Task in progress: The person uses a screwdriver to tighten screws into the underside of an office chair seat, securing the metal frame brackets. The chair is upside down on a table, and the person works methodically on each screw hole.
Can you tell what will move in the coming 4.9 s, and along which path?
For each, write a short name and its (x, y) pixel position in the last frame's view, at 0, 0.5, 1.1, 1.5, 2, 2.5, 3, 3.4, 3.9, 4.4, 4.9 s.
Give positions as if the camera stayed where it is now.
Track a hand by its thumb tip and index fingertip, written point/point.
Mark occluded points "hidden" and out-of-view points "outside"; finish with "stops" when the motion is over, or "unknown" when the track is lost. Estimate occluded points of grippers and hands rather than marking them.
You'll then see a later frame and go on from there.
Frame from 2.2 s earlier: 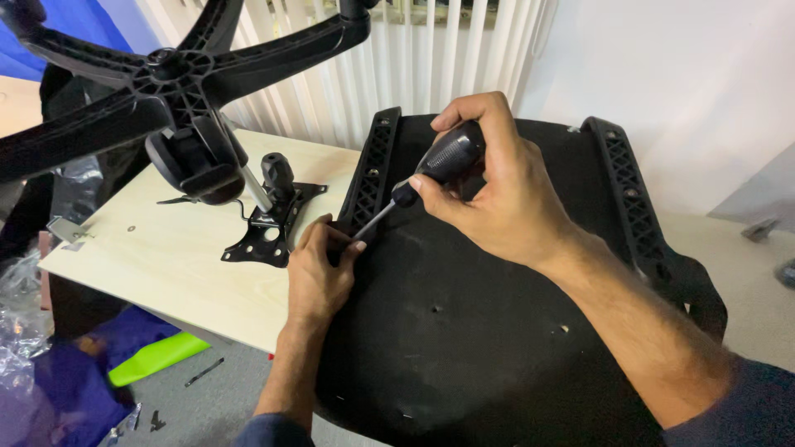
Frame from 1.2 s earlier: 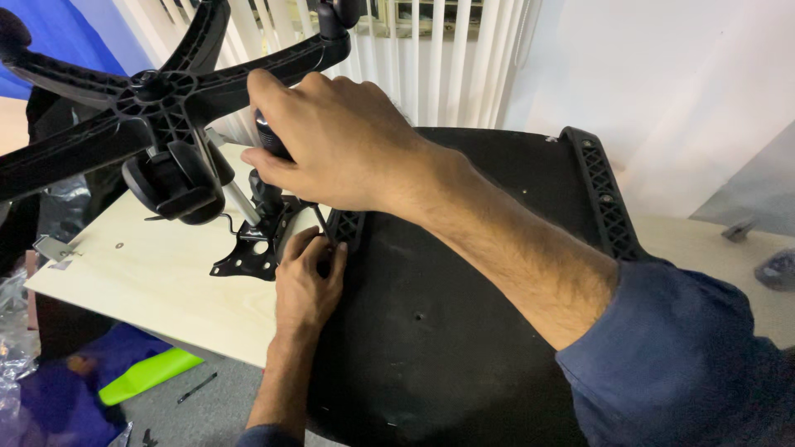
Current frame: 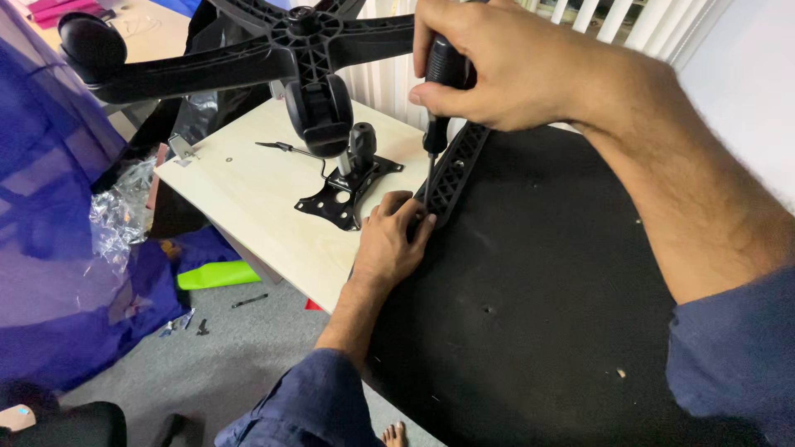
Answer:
black-handled screwdriver: (439, 118) (454, 115) (448, 117) (443, 119) (442, 120) (446, 129) (449, 134) (433, 127) stops
left hand: (432, 218)/(421, 216) (415, 225)/(410, 202) (409, 223)/(420, 205) (415, 218)/(421, 207) (417, 217)/(422, 211) (418, 220)/(421, 213) (422, 221)/(419, 212) (428, 213)/(417, 211) stops
right hand: (416, 94)/(427, 63) (434, 79)/(467, 48) (421, 77)/(458, 46) (411, 79)/(452, 51) (411, 81)/(445, 47) (420, 93)/(440, 68) (435, 125)/(434, 94) (414, 103)/(424, 69) (435, 117)/(425, 91) (401, 99)/(426, 67) (419, 97)/(417, 64)

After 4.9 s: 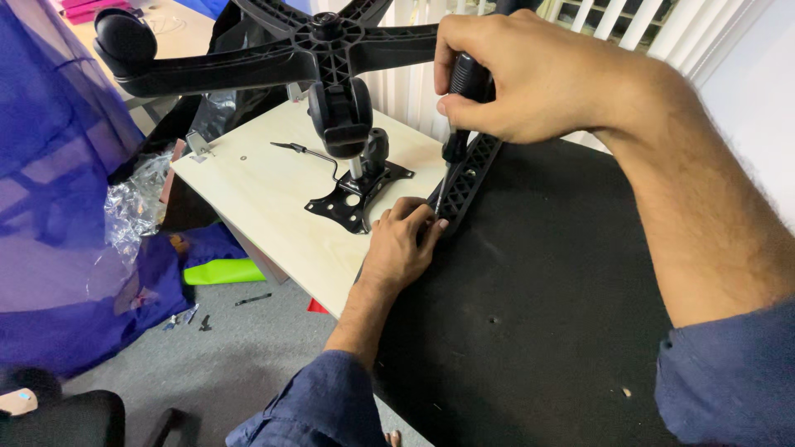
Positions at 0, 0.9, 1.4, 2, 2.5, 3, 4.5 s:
black-handled screwdriver: (457, 135) (461, 128) (459, 135) (466, 122) (453, 129) (452, 132) (462, 131)
left hand: (444, 224)/(432, 224) (438, 224)/(431, 221) (438, 225)/(430, 220) (441, 226)/(429, 223) (442, 225)/(429, 220) (440, 223)/(429, 217) (423, 233)/(425, 210)
right hand: (447, 108)/(447, 76) (447, 95)/(455, 65) (457, 112)/(460, 88) (443, 90)/(462, 66) (438, 104)/(439, 74) (436, 102)/(448, 66) (451, 111)/(460, 65)

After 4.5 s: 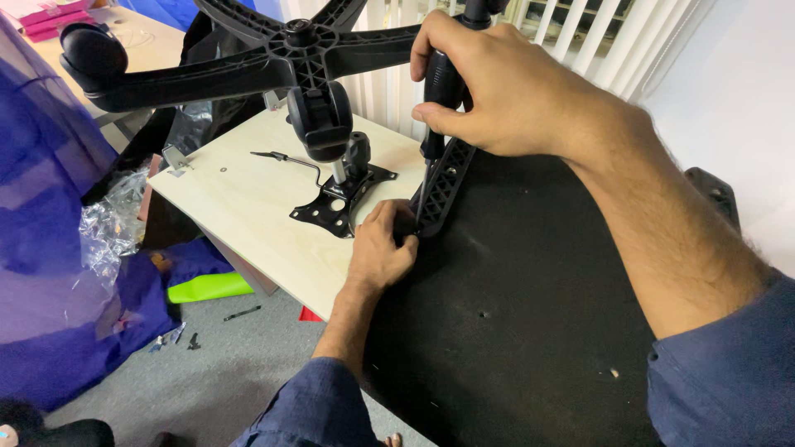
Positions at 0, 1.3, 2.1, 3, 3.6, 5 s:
black-handled screwdriver: (435, 133) (441, 132) (427, 142) (424, 139) (415, 142) (424, 124)
left hand: (407, 236)/(407, 213) (410, 234)/(411, 219) (423, 227)/(410, 221) (424, 222)/(410, 224) (421, 224)/(412, 220) (417, 238)/(407, 214)
right hand: (422, 113)/(428, 68) (420, 121)/(442, 74) (411, 135)/(406, 83) (418, 121)/(411, 96) (397, 116)/(403, 76) (410, 99)/(409, 59)

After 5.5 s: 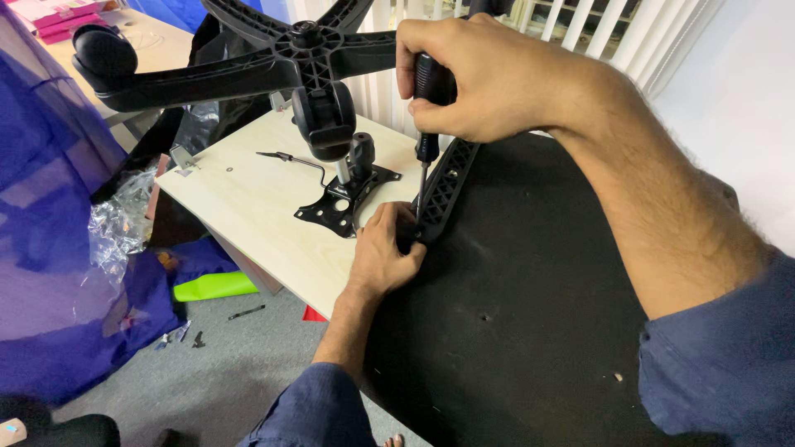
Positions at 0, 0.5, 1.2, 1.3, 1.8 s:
right hand: (419, 109)/(417, 83) (422, 99)/(435, 55) (416, 119)/(426, 82) (421, 116)/(427, 81) (417, 133)/(414, 95)

